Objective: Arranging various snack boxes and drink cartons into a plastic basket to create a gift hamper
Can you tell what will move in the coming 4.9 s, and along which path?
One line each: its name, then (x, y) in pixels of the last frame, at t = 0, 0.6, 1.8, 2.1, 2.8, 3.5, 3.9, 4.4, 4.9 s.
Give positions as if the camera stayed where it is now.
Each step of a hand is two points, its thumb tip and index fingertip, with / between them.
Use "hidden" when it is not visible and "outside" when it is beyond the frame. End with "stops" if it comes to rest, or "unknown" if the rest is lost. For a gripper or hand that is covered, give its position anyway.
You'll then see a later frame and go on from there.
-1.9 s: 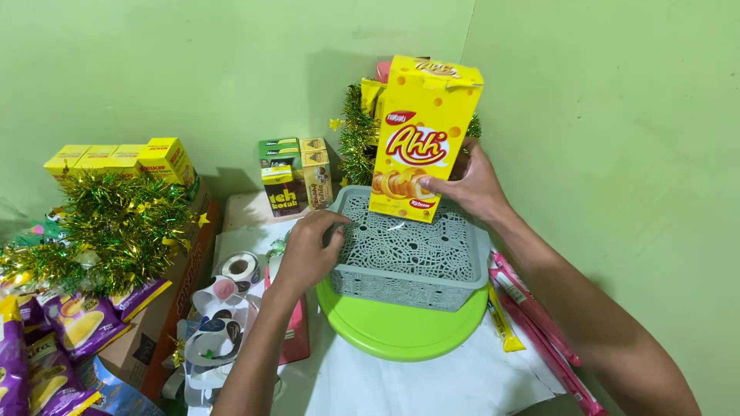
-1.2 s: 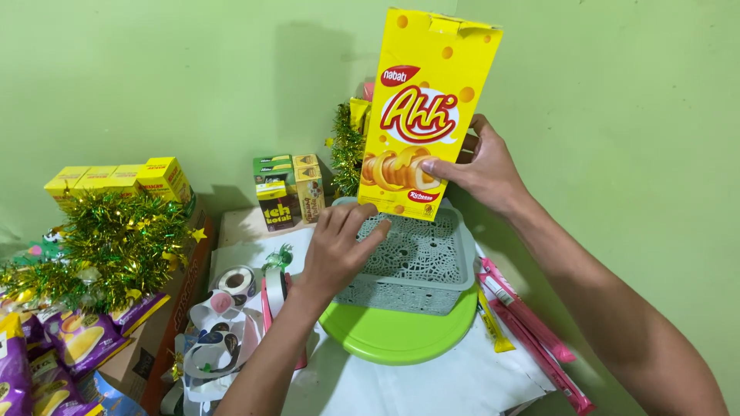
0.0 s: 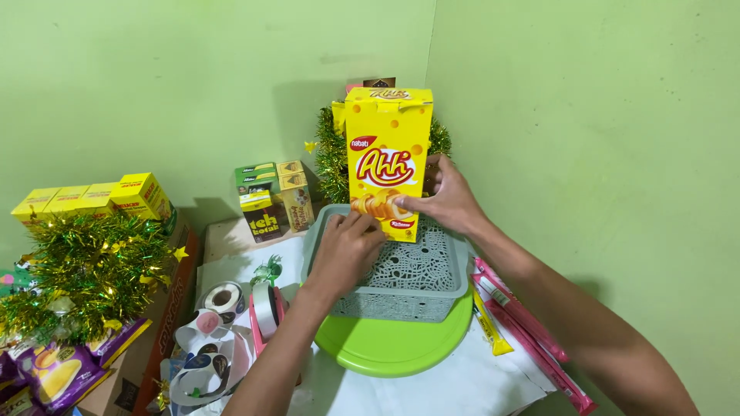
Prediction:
left hand: (379, 239)/(381, 242) (379, 243)/(380, 246) (377, 246)/(379, 247) (374, 250)/(380, 247) (384, 270)/(381, 255) (387, 271)/(385, 254) (389, 271)/(386, 251) (396, 268)/(387, 253) (395, 265)/(388, 246)

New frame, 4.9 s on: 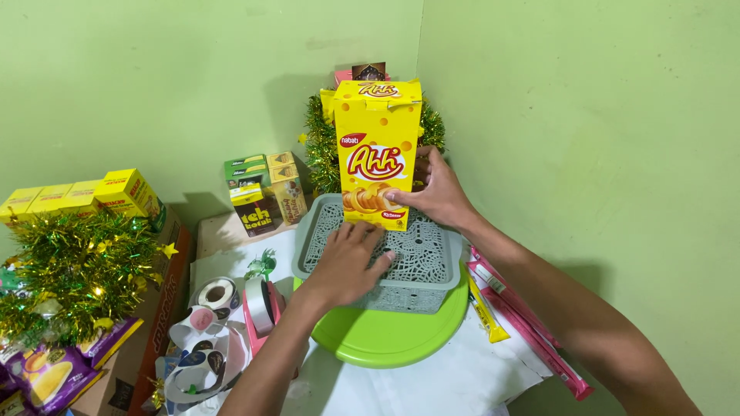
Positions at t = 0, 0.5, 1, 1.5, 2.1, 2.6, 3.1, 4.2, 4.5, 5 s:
left hand: (389, 254)/(382, 236) (368, 223)/(339, 209) (373, 235)/(336, 207) (404, 285)/(384, 248) (396, 290)/(383, 248) (392, 296)/(383, 249) (377, 294)/(373, 252) (388, 292)/(374, 250) stops
right hand: (391, 196)/(408, 155) (390, 197)/(408, 156) (388, 196)/(406, 156) (395, 212)/(410, 157) (436, 218)/(433, 190) (411, 219)/(423, 168) (389, 205)/(400, 161) (386, 204)/(397, 163) (388, 197)/(400, 154) (388, 202)/(395, 162)

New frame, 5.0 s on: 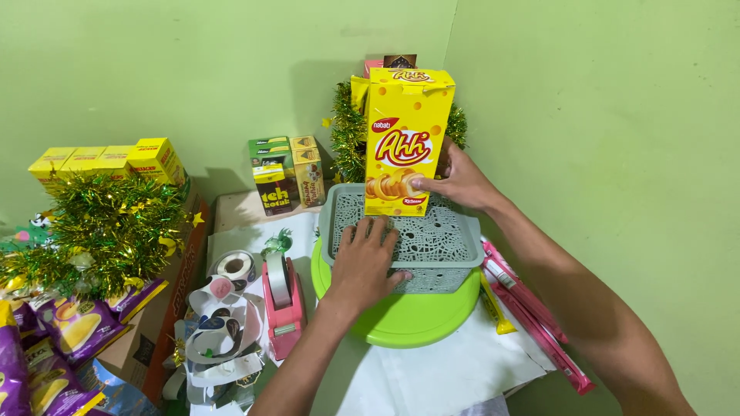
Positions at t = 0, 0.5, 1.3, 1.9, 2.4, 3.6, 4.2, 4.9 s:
large yellow Nabati Ahh snack box: (406, 143) (411, 136) (435, 96) (445, 87) (423, 110) (403, 142) stops
left hand: (406, 273)/(395, 234) (408, 273)/(398, 231) (392, 196)/(400, 205) (389, 190)/(402, 196) (390, 200)/(392, 207) (385, 222)/(386, 225) (385, 226)/(391, 226) (408, 236)/(399, 227)
right hand: (412, 186)/(420, 149) (416, 180)/(426, 140) (436, 148)/(451, 111) (446, 138)/(461, 104) (429, 162)/(445, 122) (415, 184)/(426, 144) stops

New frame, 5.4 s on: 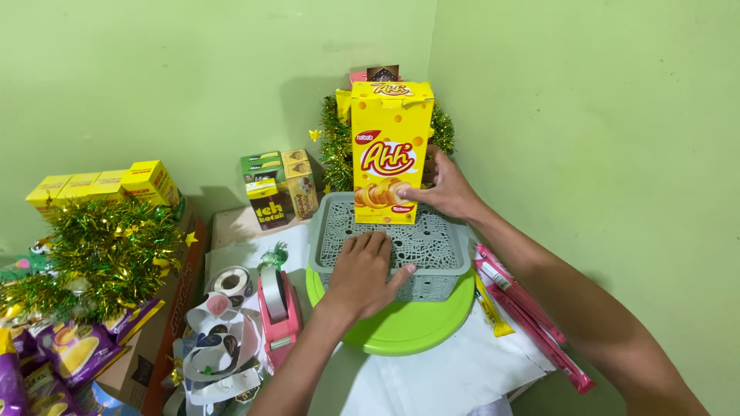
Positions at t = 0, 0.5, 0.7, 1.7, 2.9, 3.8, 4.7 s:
left hand: (411, 266)/(389, 244) (418, 261)/(388, 238) (420, 261)/(388, 236) (424, 261)/(403, 241) (380, 293)/(372, 263) (388, 295)/(375, 270) (238, 203)/(242, 202)
right hand: (403, 194)/(414, 154) (400, 194)/(412, 154) (399, 193)/(411, 153) (404, 195)/(413, 150) (434, 265)/(429, 233) (437, 281)/(429, 247) (285, 187)/(288, 184)

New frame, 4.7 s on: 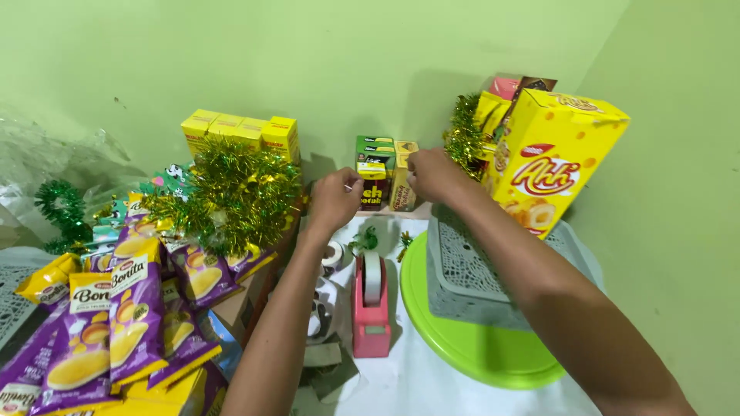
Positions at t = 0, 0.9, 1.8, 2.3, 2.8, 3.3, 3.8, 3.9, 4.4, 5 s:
small pale yellow Gunung Satria tea box: (406, 150) hidden hidden (411, 105) (432, 95) (469, 161) (482, 200) (480, 204) (480, 201) (485, 193)
small pale yellow Gunung Satria tea box: (404, 187) (411, 185) (418, 193) (409, 164) (453, 221) (601, 308) (631, 239) (619, 233) (596, 224) (598, 227)
left hand: (361, 183)/(363, 182) (400, 157)/(409, 145) (408, 159)/(417, 140) (415, 103)/(409, 76) (433, 49)/(423, 24) (463, 113)/(448, 97) (492, 172)/(469, 150) (491, 173)/(469, 151) (494, 176)/(474, 156) (504, 166)/(482, 145)
right hand: (408, 178)/(409, 176) (409, 158)/(418, 152) (409, 176)/(421, 165) (399, 138)/(411, 126) (488, 228)/(480, 183) (668, 306)/(660, 259) (676, 230)/(665, 192) (658, 224)/(649, 190) (624, 221)/(625, 171) (598, 252)/(628, 187)

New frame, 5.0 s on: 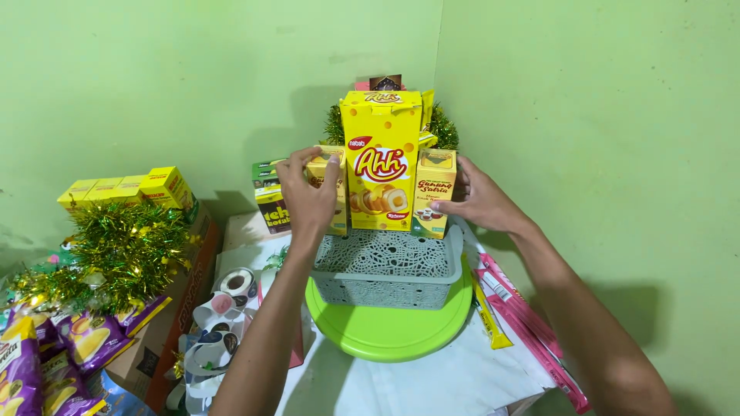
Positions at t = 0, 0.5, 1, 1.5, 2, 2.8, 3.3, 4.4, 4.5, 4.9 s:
small pale yellow Gunung Satria tea box: (330, 191) (329, 188) (330, 190) (334, 186) (334, 189) (274, 172) (234, 182) (272, 211) (282, 217) (298, 210)
small pale yellow Gunung Satria tea box: (434, 194) (433, 194) (434, 194) (439, 193) (439, 192) (471, 183) (313, 226) (301, 192) (308, 189) (297, 161)
left hand: (335, 164)/(315, 151) (334, 214)/(317, 167) (337, 212)/(325, 177) (337, 226)/(331, 184) (338, 226)/(323, 182) (278, 182)/(274, 164) (240, 184)/(222, 180) (272, 227)/(257, 204) (278, 228)/(267, 206) (296, 219)/(287, 204)
right hand: (422, 217)/(442, 155) (429, 224)/(441, 173) (431, 226)/(440, 176) (437, 235)/(444, 191) (431, 228)/(439, 191) (460, 209)/(473, 167) (293, 242)/(319, 175) (285, 186)/(296, 155) (291, 185)/(300, 152) (286, 159)/(293, 128)

